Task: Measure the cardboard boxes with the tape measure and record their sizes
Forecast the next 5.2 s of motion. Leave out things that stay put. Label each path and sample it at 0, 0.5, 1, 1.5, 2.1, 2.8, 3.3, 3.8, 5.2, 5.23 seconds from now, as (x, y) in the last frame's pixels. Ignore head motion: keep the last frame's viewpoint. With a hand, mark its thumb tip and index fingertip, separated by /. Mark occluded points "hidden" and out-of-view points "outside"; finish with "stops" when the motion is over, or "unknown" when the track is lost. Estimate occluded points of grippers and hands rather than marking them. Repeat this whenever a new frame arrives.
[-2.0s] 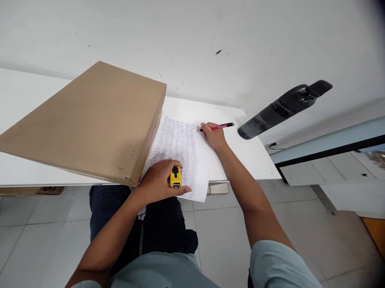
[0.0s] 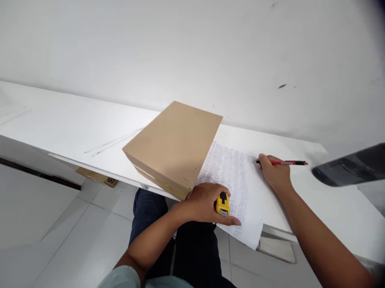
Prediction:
cardboard box with yellow tape: (173, 148) (173, 148) (173, 148) (173, 148) (173, 148) (173, 148) (176, 152) (159, 165) (161, 160) (161, 160)
yellow tape measure: (223, 204) (224, 213) (197, 283) (223, 233) (215, 185) (321, 268) (271, 210) (254, 190) (240, 183) (240, 183)
red and black pen: (282, 162) (246, 169) (256, 198) stops
left hand: (241, 228)/(230, 198) (240, 242)/(234, 206) outside/(213, 256) (134, 201)/(139, 200) (122, 156)/(124, 144) (122, 214)/(120, 227) (227, 225)/(212, 190) (95, 188)/(106, 174) (88, 155)/(95, 144) (92, 159)/(99, 146)
right hand: (260, 156)/(258, 165) (248, 160)/(243, 156) outside/(191, 238) (217, 252)/(215, 219) (210, 199)/(215, 175) (297, 263)/(284, 227) unknown

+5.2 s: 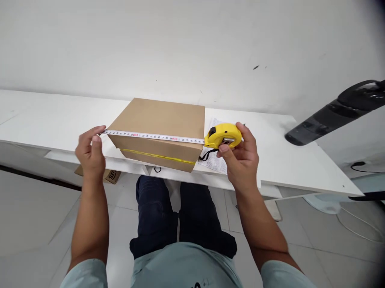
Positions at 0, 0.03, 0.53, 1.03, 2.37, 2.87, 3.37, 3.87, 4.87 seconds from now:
cardboard box with yellow tape: (161, 133) (161, 133) (161, 133) (161, 133) (183, 141) (185, 135) (154, 120) stops
yellow tape measure: (224, 137) (223, 136) (242, 158) (221, 195) (179, 212) (208, 191) (293, 148) (248, 121) (235, 211)
left hand: (98, 137)/(101, 129) (103, 139)/(105, 130) (123, 159)/(129, 155) (217, 213)/(216, 198) (152, 92)/(154, 92) (194, 226)/(207, 229) unknown
right hand: (221, 145)/(233, 124) (220, 145)/(232, 124) (237, 170)/(245, 146) (229, 205)/(219, 185) (184, 202)/(166, 195) (234, 187)/(200, 172) (317, 162)/(301, 137) (256, 119)/(249, 108) (257, 214)/(234, 191)

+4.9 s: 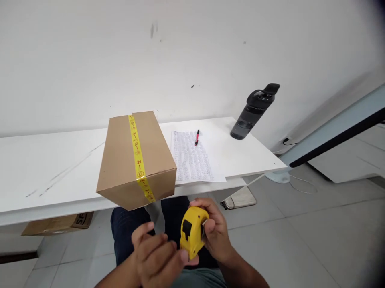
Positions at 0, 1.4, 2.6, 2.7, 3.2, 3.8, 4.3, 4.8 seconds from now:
yellow tape measure: (193, 230) (175, 185) stops
red and black pen: (197, 138) (197, 140) (202, 138) stops
handwritten sheet of paper: (195, 157) (184, 177) stops
right hand: (209, 227)/(192, 208) (192, 143)/(190, 141) (192, 145)/(194, 148) (192, 144)/(194, 148) (193, 144)/(196, 148) stops

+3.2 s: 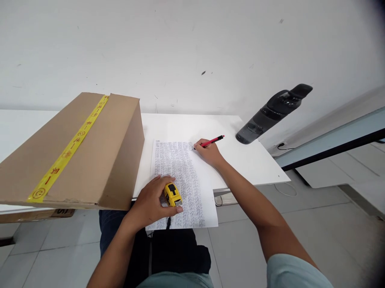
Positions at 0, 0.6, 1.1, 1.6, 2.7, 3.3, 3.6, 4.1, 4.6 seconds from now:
yellow tape measure: (173, 194) (172, 194) (173, 195) (173, 194) outside (170, 188) (149, 172) (135, 177) (160, 261)
red and black pen: (209, 142) (210, 142) (210, 143) (211, 143) (187, 151) stops
left hand: (180, 208)/(176, 182) (179, 207)/(175, 182) (179, 208)/(175, 182) (180, 208)/(175, 182) outside/(149, 267) outside outside outside unknown
right hand: (195, 146)/(197, 150) (196, 146)/(197, 149) (196, 146)/(198, 150) (197, 146)/(199, 150) outside/(126, 283) (156, 199)/(178, 156) (131, 197)/(140, 155) (111, 202)/(120, 159) outside/(151, 222)

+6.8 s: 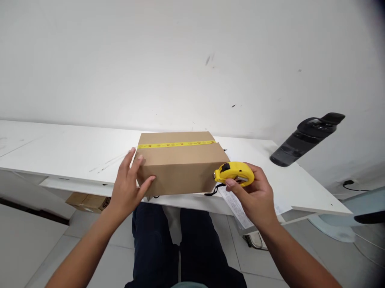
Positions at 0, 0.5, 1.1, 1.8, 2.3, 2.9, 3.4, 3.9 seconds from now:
cardboard box with yellow tape: (179, 162) (179, 160) (179, 160) (179, 160) (179, 160) (179, 160) (179, 160) (178, 173)
yellow tape measure: (235, 174) (221, 194) (244, 148) (244, 148) (254, 151) (202, 238) (211, 200) (223, 231)
left hand: (152, 178)/(147, 158) (147, 197)/(156, 203) (116, 166)/(107, 153) (141, 173)/(139, 158) (123, 173)/(124, 168) (192, 259)/(188, 250) (146, 210)/(139, 195) (132, 174)/(120, 163)
right hand: (224, 179)/(234, 167) (216, 209)/(222, 186) (239, 154)/(245, 139) (237, 154)/(245, 138) (249, 157)/(257, 142) (205, 253)/(196, 208) (210, 204)/(216, 185) (233, 244)/(221, 206)

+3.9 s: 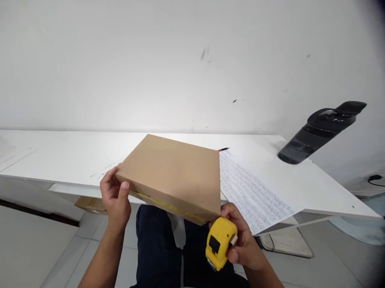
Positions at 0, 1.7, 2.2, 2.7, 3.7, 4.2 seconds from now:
yellow tape measure: (221, 242) (222, 232) (216, 237) (186, 210) (189, 217) (190, 218)
left hand: (126, 182)/(113, 170) (137, 227)/(142, 236) (180, 127)/(183, 135) (188, 140)/(187, 143) (203, 137)/(192, 143) (200, 136)/(191, 143)
right hand: (231, 259)/(220, 213) (222, 259)/(221, 207) (195, 227)/(218, 211) (172, 199)/(182, 188) (172, 207)/(174, 198) (177, 209)/(174, 197)

